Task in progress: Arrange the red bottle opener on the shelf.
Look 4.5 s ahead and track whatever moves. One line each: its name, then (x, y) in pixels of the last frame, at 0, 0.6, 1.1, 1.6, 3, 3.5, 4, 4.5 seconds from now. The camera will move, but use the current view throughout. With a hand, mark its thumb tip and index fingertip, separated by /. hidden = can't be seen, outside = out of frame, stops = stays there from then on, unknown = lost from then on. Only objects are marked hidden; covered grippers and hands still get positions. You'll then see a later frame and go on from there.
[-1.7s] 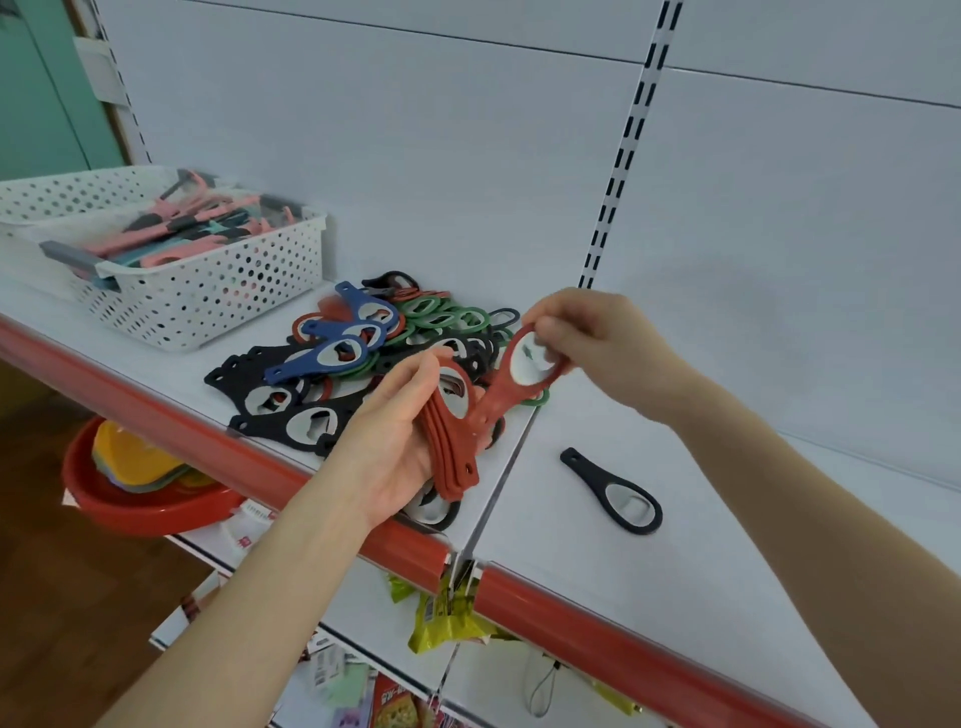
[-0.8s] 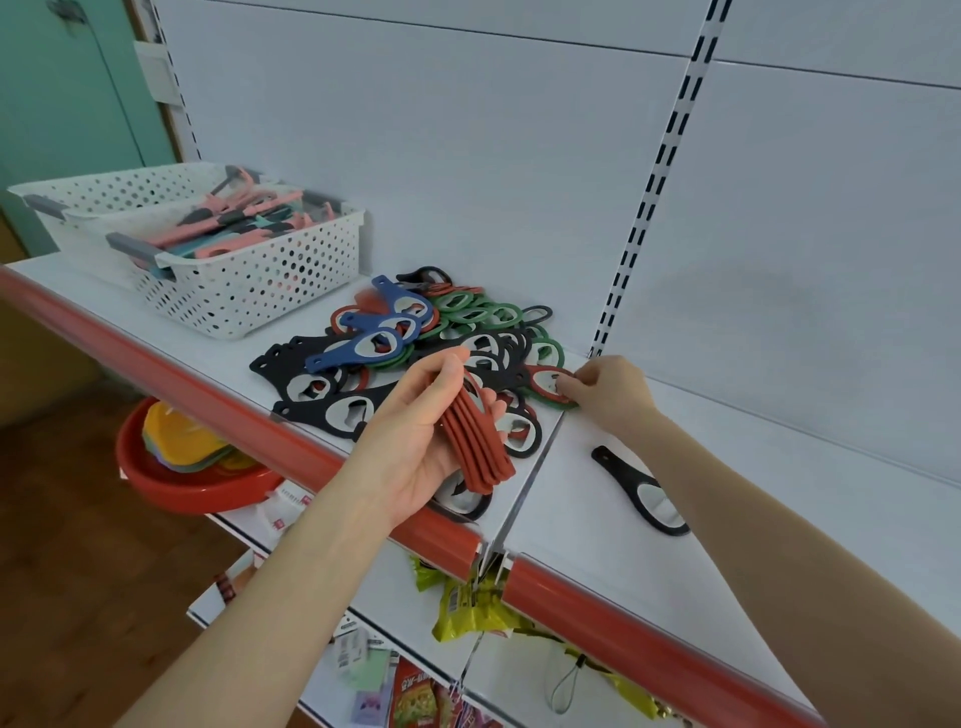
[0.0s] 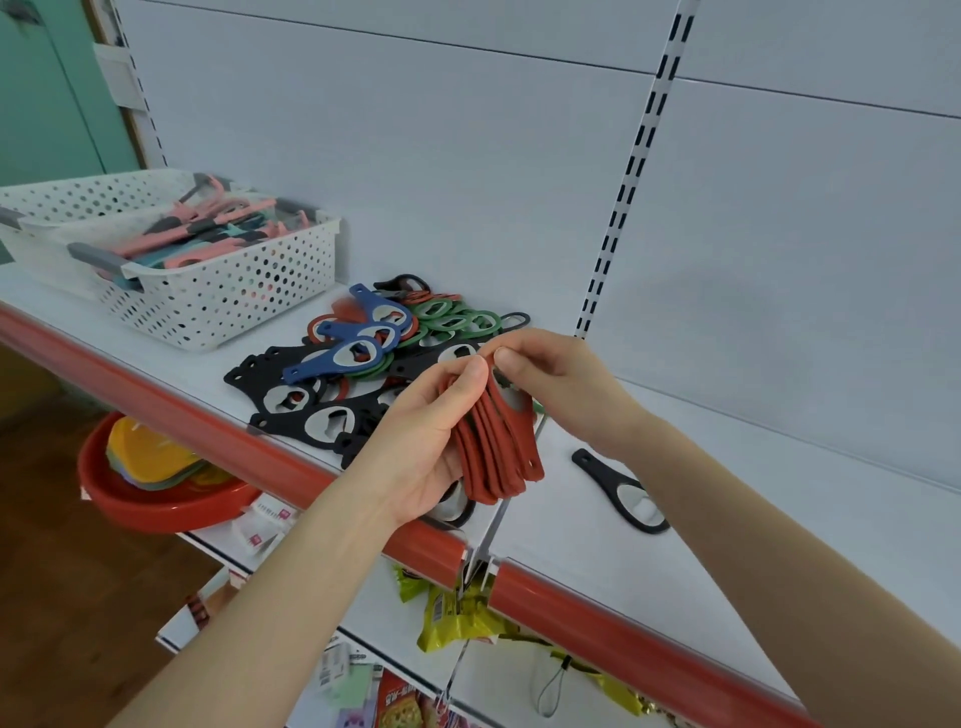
stack of red bottle openers: (493, 435) (446, 429) (487, 433) (644, 453) (858, 600) outside outside outside
left hand: (486, 366)/(509, 363) (409, 349)/(437, 338) (461, 368)/(468, 365) (611, 399)/(639, 375) (827, 572)/(821, 505) (951, 448)/outside outside outside
right hand: (496, 352)/(473, 358) (478, 365)/(462, 393) (509, 423)/(474, 449) (694, 456)/(635, 475) (908, 643)/(880, 591) outside outside outside

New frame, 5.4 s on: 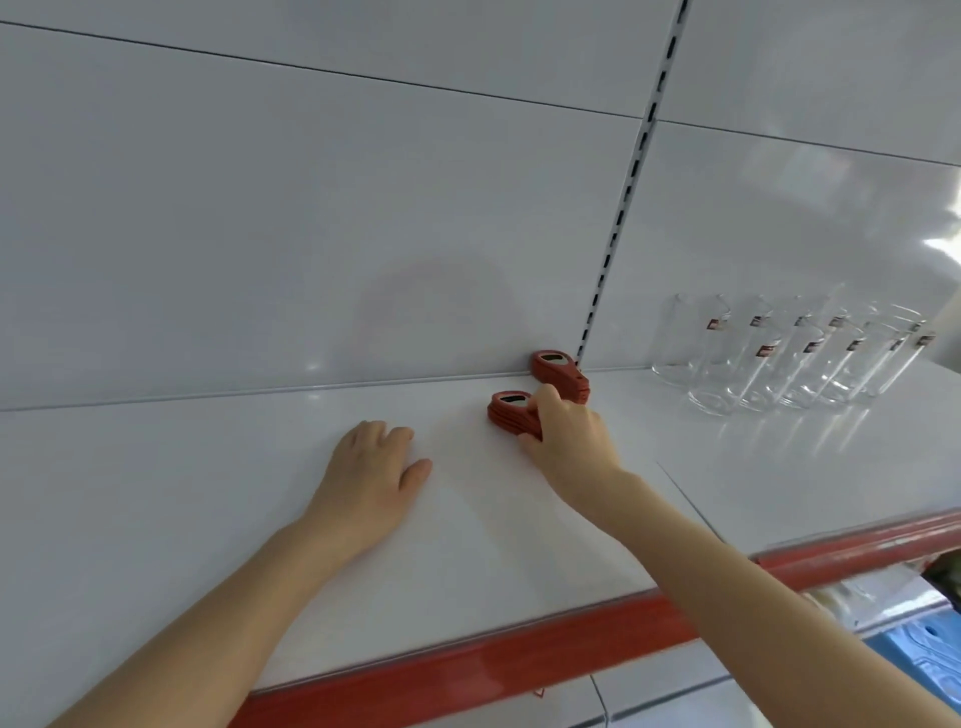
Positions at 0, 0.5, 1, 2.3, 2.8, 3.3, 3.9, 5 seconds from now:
stack of red bottle openers: (515, 413) (515, 374) (518, 372) (525, 376) (523, 373) (524, 374) (526, 375) (490, 391)
left hand: (427, 463)/(408, 434) (428, 460)/(405, 435) (428, 462)/(407, 426) (432, 462)/(406, 430) (432, 462)/(406, 433) (432, 460)/(406, 433) (431, 451)/(406, 428) (75, 514)/(82, 455)
right hand: (527, 426)/(534, 404) (536, 391)/(536, 379) (540, 389)/(541, 378) (542, 401)/(553, 401) (538, 387)/(555, 407) (538, 394)/(545, 397) (546, 398)/(547, 401) (230, 443)/(239, 398)

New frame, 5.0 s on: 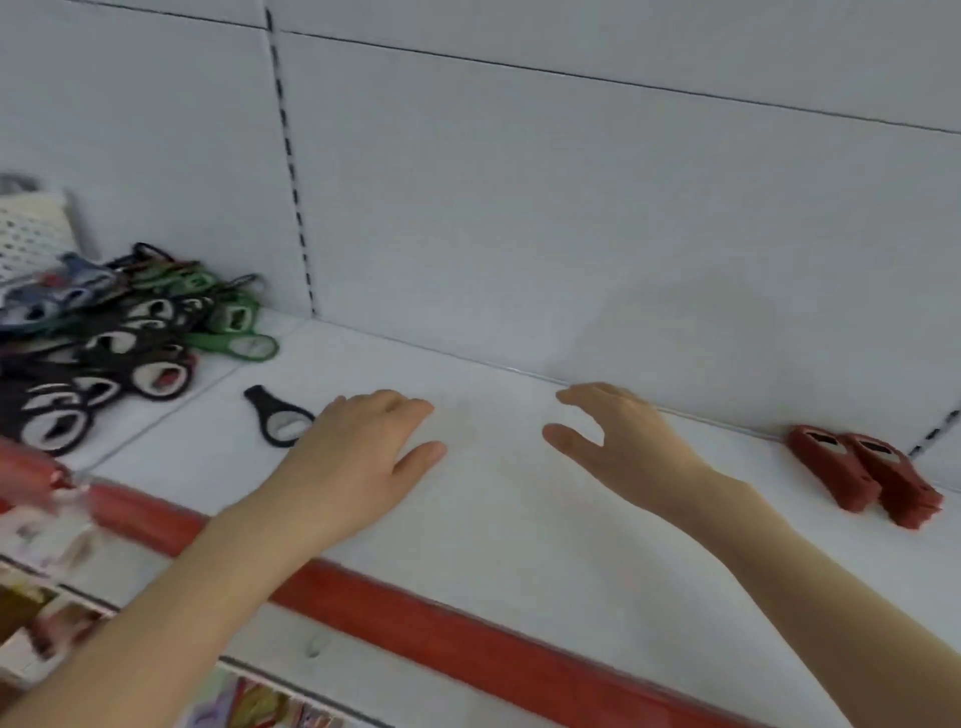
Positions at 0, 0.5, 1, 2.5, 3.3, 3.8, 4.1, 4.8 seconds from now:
blue bottle opener: hidden outside outside outside (51, 329) stops
left hand: (461, 440)/(442, 391) outside/(15, 366) outside/(20, 355) outside outside outside outside outside
right hand: (541, 420)/(545, 382) (131, 360)/(168, 368) (136, 341)/(133, 334) outside/(64, 300) (33, 279)/(54, 259) (38, 318)/(54, 307) (28, 251)/(17, 242) outside/(29, 295)

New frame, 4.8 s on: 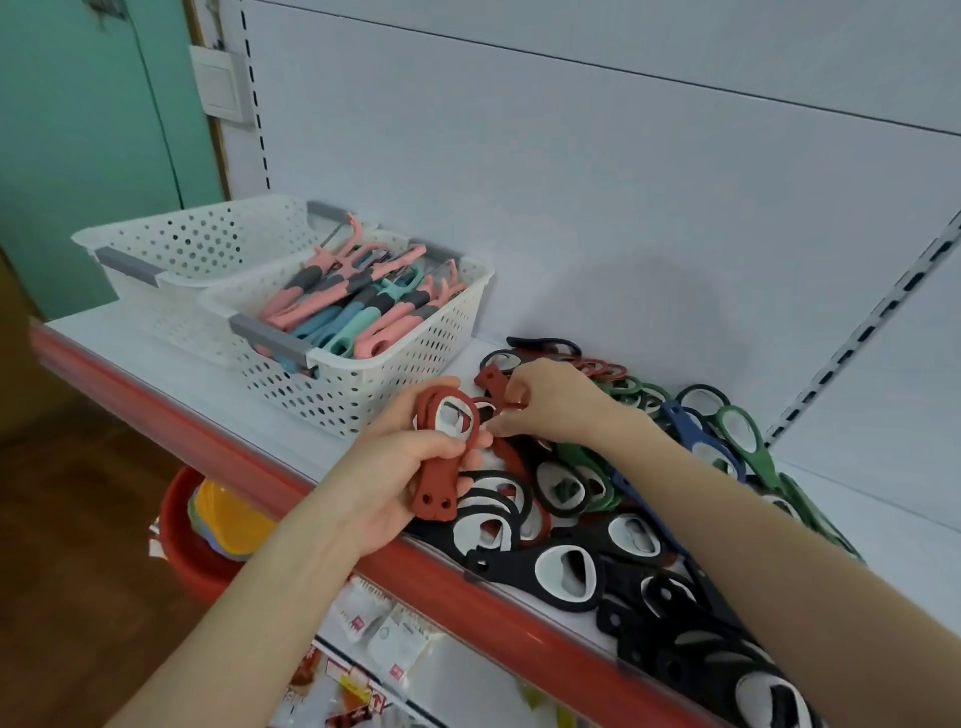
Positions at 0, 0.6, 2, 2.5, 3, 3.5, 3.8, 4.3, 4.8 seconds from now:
stack of red bottle openers: (443, 447) (474, 439) (448, 454) (447, 450) (432, 454) (465, 445) (634, 477) outside outside
left hand: (468, 447)/(476, 385) (495, 396)/(503, 369) (470, 444)/(475, 369) (458, 395)/(473, 388) (431, 381)/(449, 373) (461, 371)/(469, 361) (647, 397)/(637, 381) outside outside
right hand: (484, 422)/(511, 408) (477, 360)/(480, 370) (536, 419)/(559, 416) (496, 399)/(482, 392) (524, 442)/(509, 430) (566, 384)/(559, 384) (666, 484)/(655, 489) outside outside

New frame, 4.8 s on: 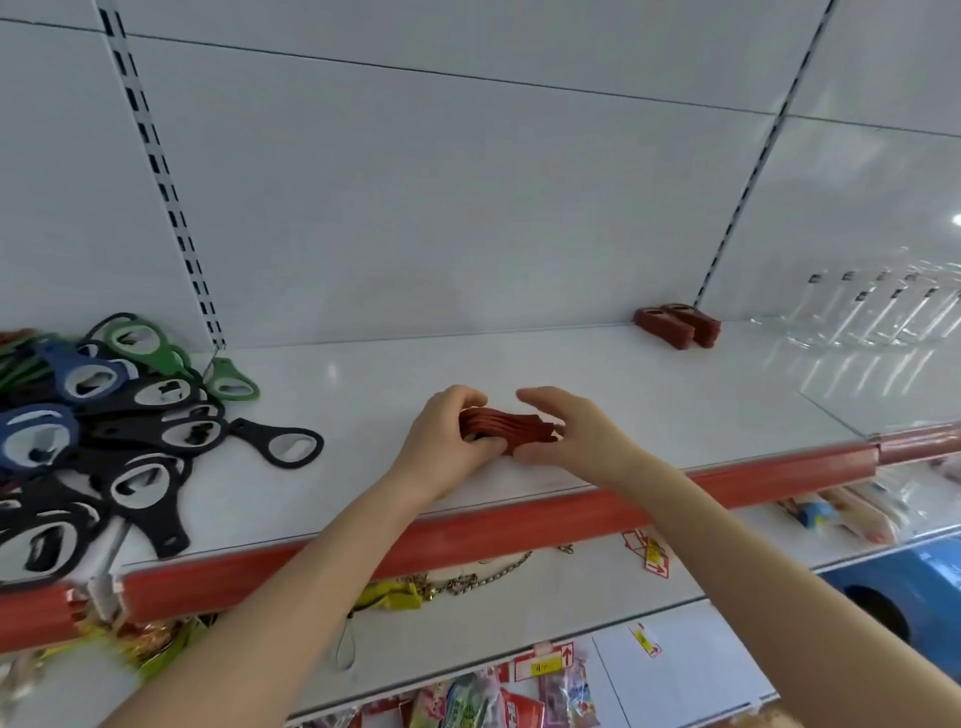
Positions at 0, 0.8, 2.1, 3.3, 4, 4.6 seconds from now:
stack of red bottle openers: (508, 428) (514, 417) (507, 390) (662, 355) (648, 342) (643, 329)
left hand: (502, 440)/(489, 401) (486, 414)/(475, 374) (522, 380)/(525, 339) (651, 328)/(652, 324) (609, 350)/(575, 353) (604, 349)/(572, 356)
right hand: (514, 451)/(513, 391) (528, 436)/(520, 392) (503, 429)/(501, 397) (670, 370)/(695, 373) (662, 353)/(672, 357) (656, 345)/(675, 354)

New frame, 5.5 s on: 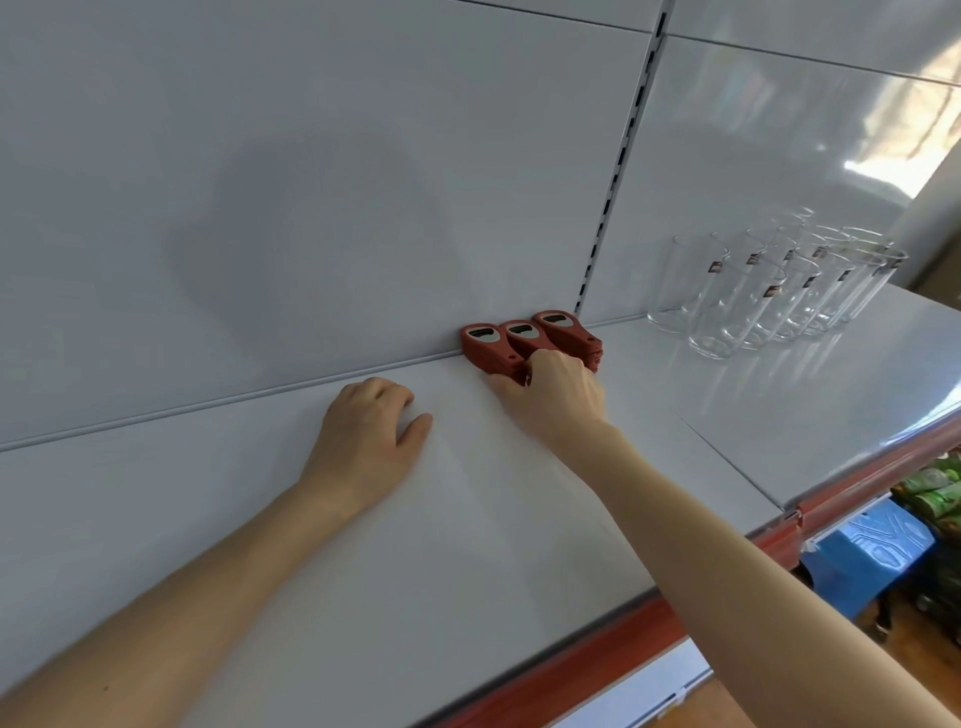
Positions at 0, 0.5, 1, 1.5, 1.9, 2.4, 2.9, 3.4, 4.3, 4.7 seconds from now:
right hand: (499, 371)/(534, 391) (533, 326)/(543, 353) (549, 342)/(564, 360) (550, 341)/(564, 359) (547, 349)/(566, 361) (519, 347)/(534, 355) (506, 378)/(517, 360) (514, 409)/(523, 385) unknown

